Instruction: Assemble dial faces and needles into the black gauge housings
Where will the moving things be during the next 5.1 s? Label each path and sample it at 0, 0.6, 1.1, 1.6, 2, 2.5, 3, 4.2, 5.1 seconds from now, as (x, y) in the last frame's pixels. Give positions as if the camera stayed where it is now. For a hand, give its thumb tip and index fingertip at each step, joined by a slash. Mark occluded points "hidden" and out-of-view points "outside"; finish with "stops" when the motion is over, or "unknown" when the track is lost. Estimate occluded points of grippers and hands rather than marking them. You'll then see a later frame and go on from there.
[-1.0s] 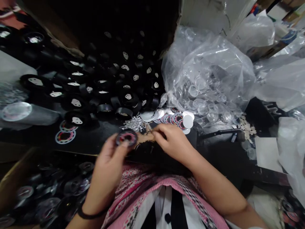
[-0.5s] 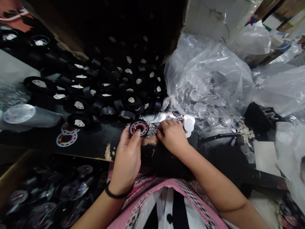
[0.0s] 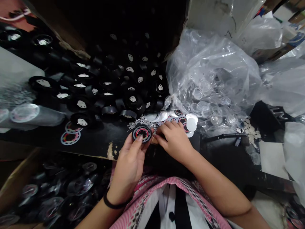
black gauge housing with dial face: (142, 134) (159, 137) (158, 142) (172, 144) (181, 144) (180, 144) (180, 144) (179, 141) (175, 132)
small white gauge needle: hidden (160, 139) (159, 145) (171, 144) (180, 143) (180, 144) hidden hidden hidden
thin metal hand tool: hidden hidden hidden (251, 128) (199, 143) (198, 145) hidden hidden hidden
left hand: (142, 133)/(143, 129) (160, 139)/(159, 131) (162, 146)/(157, 138) (171, 142)/(173, 141) (176, 142)/(181, 143) (176, 141)/(179, 142) (178, 142)/(180, 142) (178, 138)/(177, 135) (170, 128)/(176, 128)
right hand: (154, 134)/(157, 133) (164, 138)/(164, 143) (162, 144)/(166, 151) (249, 130)/(244, 127) (213, 138)/(210, 140) (217, 154)/(204, 172) (195, 145)/(188, 151) (181, 140)/(180, 142) (175, 142)/(174, 127)

